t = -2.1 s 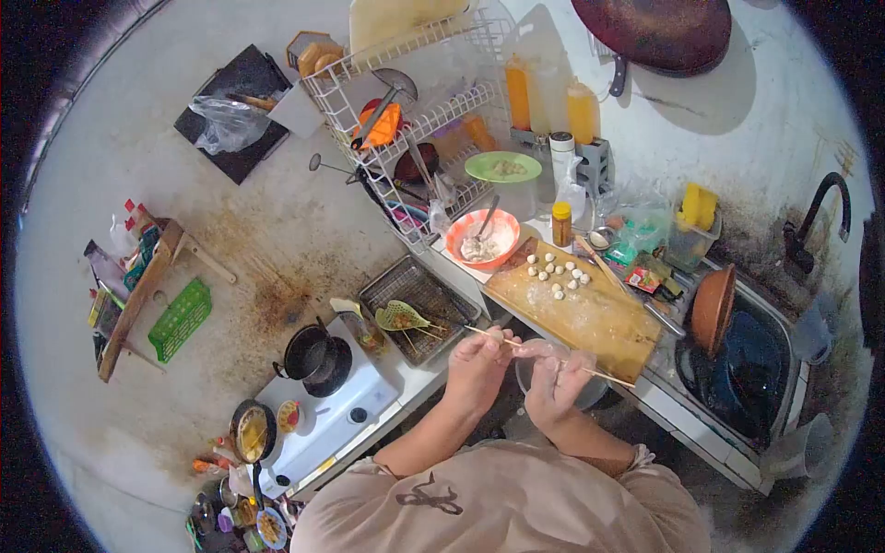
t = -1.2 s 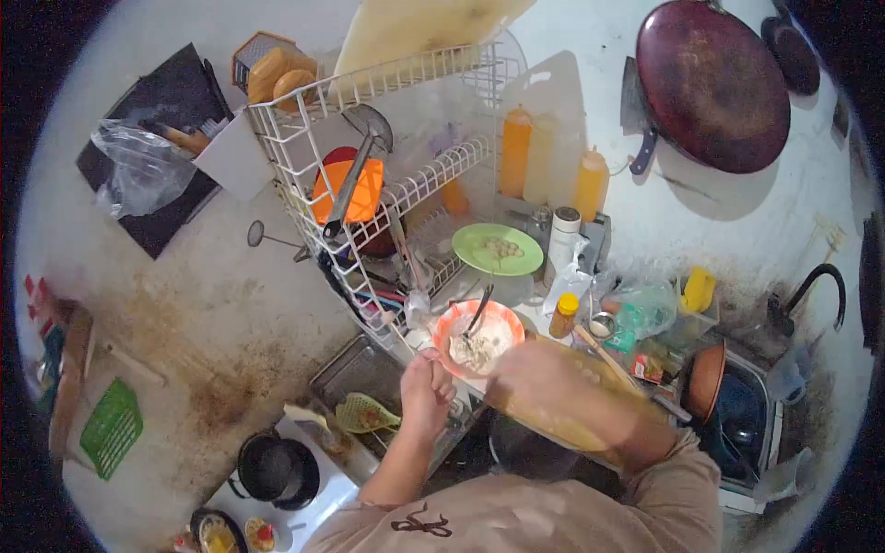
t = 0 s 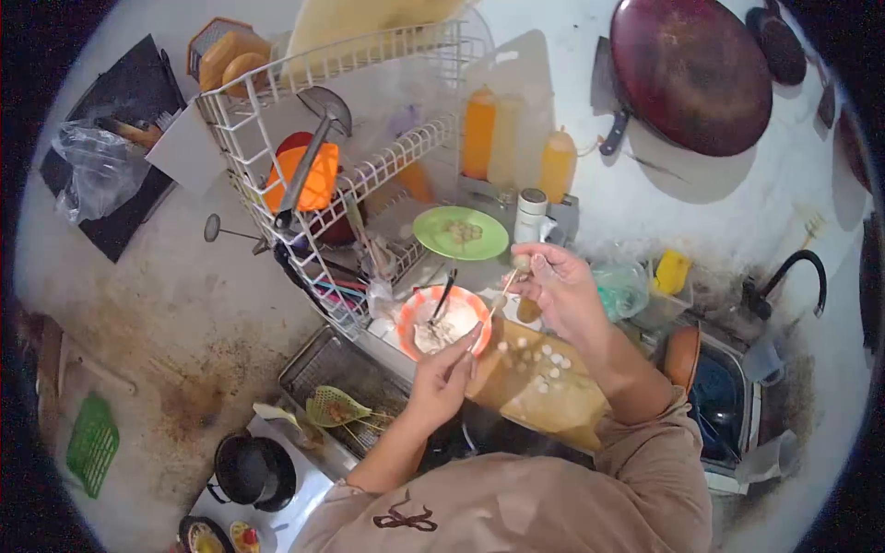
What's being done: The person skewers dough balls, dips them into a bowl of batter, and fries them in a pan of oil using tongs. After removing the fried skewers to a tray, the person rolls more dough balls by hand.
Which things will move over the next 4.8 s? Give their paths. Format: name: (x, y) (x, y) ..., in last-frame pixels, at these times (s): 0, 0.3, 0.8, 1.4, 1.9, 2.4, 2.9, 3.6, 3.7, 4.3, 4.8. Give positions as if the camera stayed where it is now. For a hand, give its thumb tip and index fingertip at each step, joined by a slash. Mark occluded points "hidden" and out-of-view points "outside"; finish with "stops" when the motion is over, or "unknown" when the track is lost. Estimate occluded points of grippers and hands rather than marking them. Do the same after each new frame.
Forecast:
bamboo skewer: (495, 304) (553, 352) (565, 382) (422, 359) (395, 334) (449, 320) (501, 335) (512, 344) (503, 343) (447, 246) (456, 258)
small dough ball: (521, 263) (552, 327) (566, 344) (426, 322) (415, 307) (460, 307) (512, 306) (507, 317) (502, 320) (445, 230) (455, 237)
small dough ball: hidden hidden hidden hidden (479, 231) (477, 260) (527, 288) (520, 310) (513, 311) (453, 225) (463, 232)
left hand: (467, 360)/(473, 328) (518, 394)/(535, 361) (535, 421)/(555, 387) (421, 391)/(419, 368) (388, 365)/(389, 347) (440, 352)/(440, 335) (473, 378)/(481, 354) (485, 376)/(493, 362) (486, 373)/(493, 355) (440, 264)/(433, 241) (458, 283)/(429, 253)
right hand: (536, 256)/(516, 250) (602, 302)/(585, 293) (604, 347)/(600, 330) (494, 228)/(493, 201) (477, 236)/(478, 231) (478, 264)/(468, 253) (535, 303)/(527, 283) (550, 303)/(539, 296) (549, 305)/(536, 300) (625, 359)/(626, 348) (598, 351)/(599, 348)

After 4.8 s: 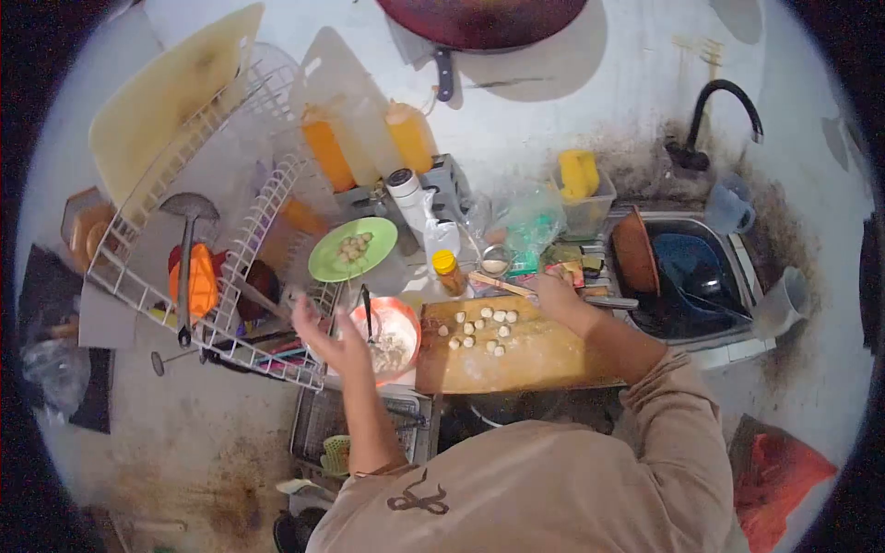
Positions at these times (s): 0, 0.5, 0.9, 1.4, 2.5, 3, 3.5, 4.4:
bamboo skewer: hidden hidden hidden (557, 304) (386, 402) (327, 414) (359, 330) (407, 388)
bundle of bamboo skewers: (506, 286) (517, 294) (524, 287) (551, 295) (508, 333) stops
small dough ball: hidden hidden hidden hidden hidden (356, 221) (357, 265) (409, 317)
left hand: (339, 310)/(301, 299) (512, 355)/(511, 335) (575, 325)/(570, 307) (565, 316)/(562, 305) (391, 433)/(392, 414) (338, 448)/(336, 431) (372, 398)/(362, 377) (417, 462)/(404, 433)
right hand: (533, 291)/(534, 287) (546, 293)/(546, 291) (560, 290)/(564, 289) (604, 294)/(606, 293) (387, 232)/(376, 230) (355, 225)/(352, 216) (363, 268)/(346, 253) (419, 316)/(398, 306)

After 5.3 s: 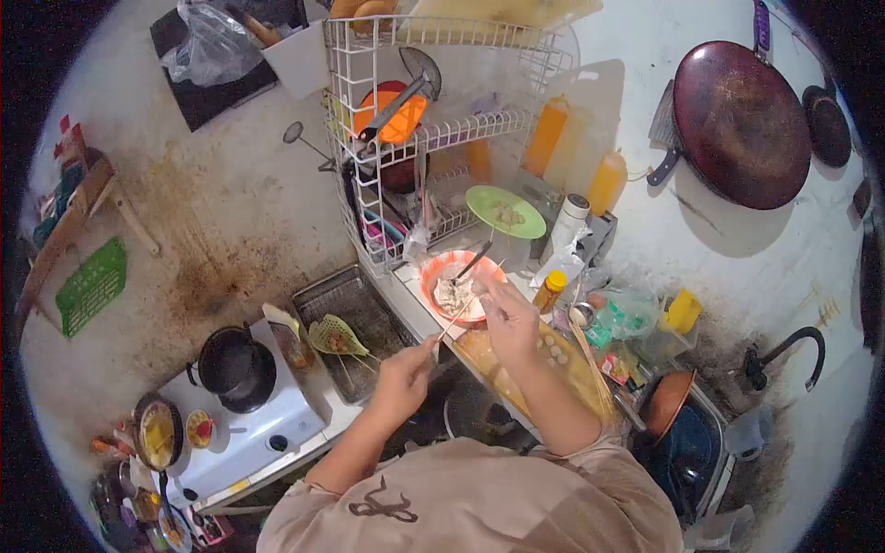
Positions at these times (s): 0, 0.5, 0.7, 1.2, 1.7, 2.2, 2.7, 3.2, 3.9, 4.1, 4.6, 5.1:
bamboo skewer: (455, 318) (403, 295) (398, 285) (431, 278) (480, 282) (460, 295) (415, 295) (408, 291) (477, 290) (481, 299) (482, 321) (485, 324)
small dough ball: (478, 288) (424, 266) (417, 263) (452, 253) (496, 267) (481, 270) (435, 265) (428, 265) (493, 275) (499, 284) (505, 302) (507, 304)
small dough ball: hidden hidden (503, 208) (480, 204) (522, 240) (489, 262) (439, 258) (432, 257) (501, 266) (506, 274) (514, 294) (519, 292)
small dough ball: hidden hidden hidden hidden hidden hidden hidden (526, 210) (522, 245) (529, 256) (527, 285) (522, 289)
left hand: (422, 367)/(435, 338) (377, 335)/(387, 311) (371, 327)/(380, 304) (401, 318)/(413, 292) (432, 333)/(449, 304) (428, 345)/(440, 316) (388, 338)/(397, 312) (383, 332)/(391, 309) (432, 340)/(447, 313) (435, 347)/(452, 321) (438, 366)/(454, 342) (445, 367)/(460, 347)
right hand: (485, 296)/(483, 271) (518, 201)/(514, 194) (501, 205)/(504, 202) (490, 207)/(484, 199) (528, 246)/(522, 232) (498, 271)/(497, 246) (521, 222)/(517, 214) (521, 209)/(526, 204) (527, 250)/(520, 235) (534, 262)/(528, 245) (528, 289)/(527, 272) (520, 298)/(523, 284)

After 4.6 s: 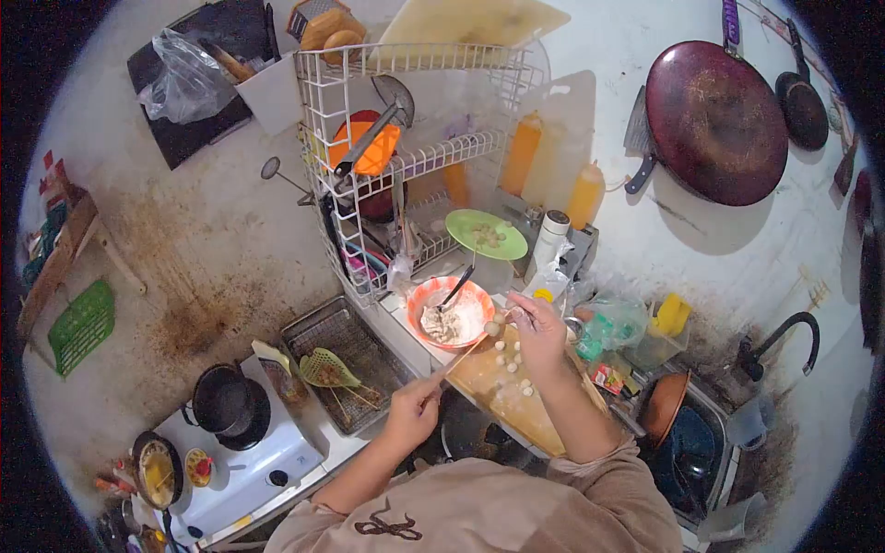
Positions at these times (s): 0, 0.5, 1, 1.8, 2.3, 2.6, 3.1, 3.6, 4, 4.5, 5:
bamboo skewer: (470, 348) (474, 351) (483, 347) (498, 360) (486, 359) (483, 364) (477, 357) (450, 296) (453, 248) (503, 259) (503, 259)
small dough ball: (491, 328) (494, 329) (503, 323) (524, 334) (511, 338) (511, 340) (502, 337) (465, 267) (471, 231) (498, 242) (498, 242)
small dough ball: (499, 319) (504, 317) (509, 314) hidden hidden hidden (508, 329) (468, 259) (476, 225) (495, 235) (495, 235)
small dough ball: (512, 310) (507, 314) (517, 304) (554, 305) (527, 323) (531, 322) (516, 326) (478, 250) (488, 221) (505, 225) hidden
left hand: (430, 396)/(444, 371) (437, 396)/(450, 376) (452, 386)/(462, 371) (456, 391)/(468, 371) (440, 398)/(450, 379) (441, 406)/(453, 383) (436, 400)/(447, 375) (441, 326)/(445, 334) (449, 263)/(449, 256) (453, 237)/(438, 217) (576, 405)/(590, 381)
right hand: (513, 313)/(511, 296) (506, 323)/(507, 309) (520, 314)/(515, 292) (549, 313)/(550, 293) (530, 327)/(527, 310) (540, 318)/(531, 306) (527, 322)/(509, 320) (588, 353)/(578, 357) (633, 391)/(622, 407) (593, 404)/(598, 402) (587, 403)/(589, 403)

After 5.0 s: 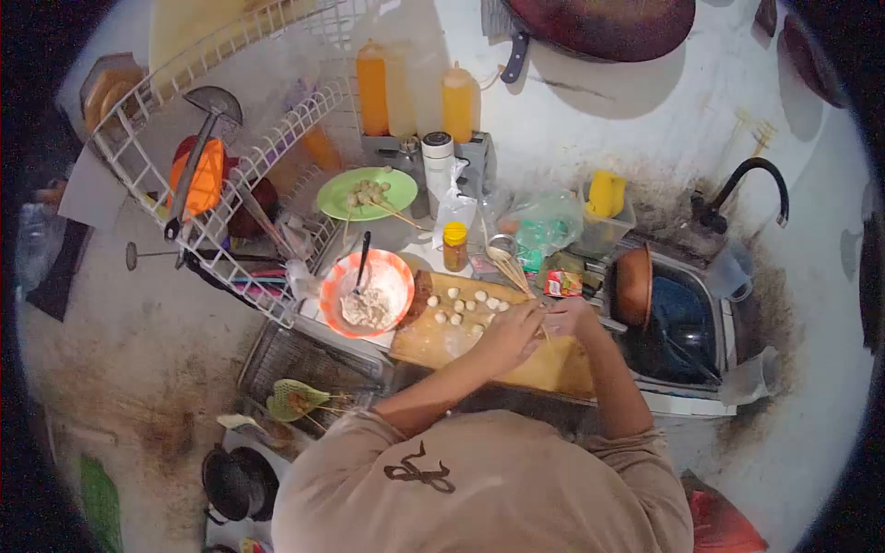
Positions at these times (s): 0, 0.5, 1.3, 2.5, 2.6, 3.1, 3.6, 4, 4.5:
bamboo skewer: hidden (546, 325) (513, 330) (319, 322) (329, 331) (349, 381) (414, 303) (515, 314) (567, 349)
bundle of bamboo skewers: (517, 279) (531, 294) (510, 276) stops
small dough ball: hidden hidden hidden hidden hidden (384, 182) (423, 247) (535, 275) (590, 329)
left hand: (538, 340)/(542, 310) (546, 322)/(545, 302) (500, 321)/(513, 323) (322, 332)/(325, 316) (325, 337)/(329, 325) (326, 351)/(334, 339) (410, 337)/(411, 321) (500, 347)/(503, 332) (543, 375)/(547, 367)
right hand: (551, 325)/(553, 323) (575, 337)/(572, 316) (548, 336)/(536, 324) (379, 168)/(379, 166) (383, 163)/(378, 160) (384, 181)/(379, 175) (432, 248)/(412, 239) (543, 282)/(528, 264) (595, 337)/(588, 317)

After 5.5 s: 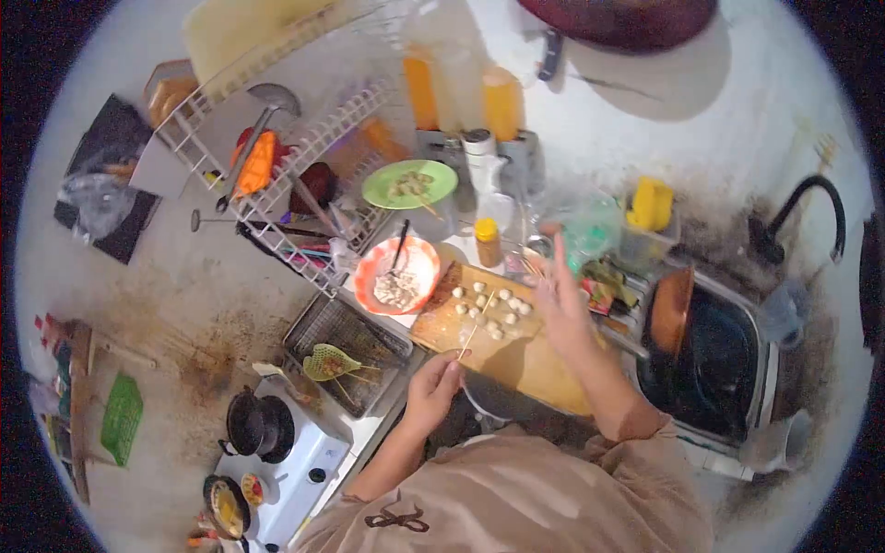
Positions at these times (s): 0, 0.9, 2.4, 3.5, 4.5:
bamboo skewer: (474, 329) (348, 305) (419, 336) (292, 453) (286, 496)
small dough ball: (489, 300) (356, 287) (429, 314) (292, 439) (278, 488)
small dough ball: hidden (423, 181) (432, 286) (285, 432) (274, 483)
metal tongs with dark grip: hidden hidden (371, 329) (371, 329) (368, 351)
left hand: (457, 367)/(466, 356) (339, 322)/(347, 313) (413, 369)/(416, 354) (306, 482)/(301, 470) (293, 506)/(296, 504)
right hand: (536, 282)/(545, 243) (425, 183)/(424, 178) (445, 292)/(427, 277) (295, 444)/(286, 423) (376, 377)/(381, 358)

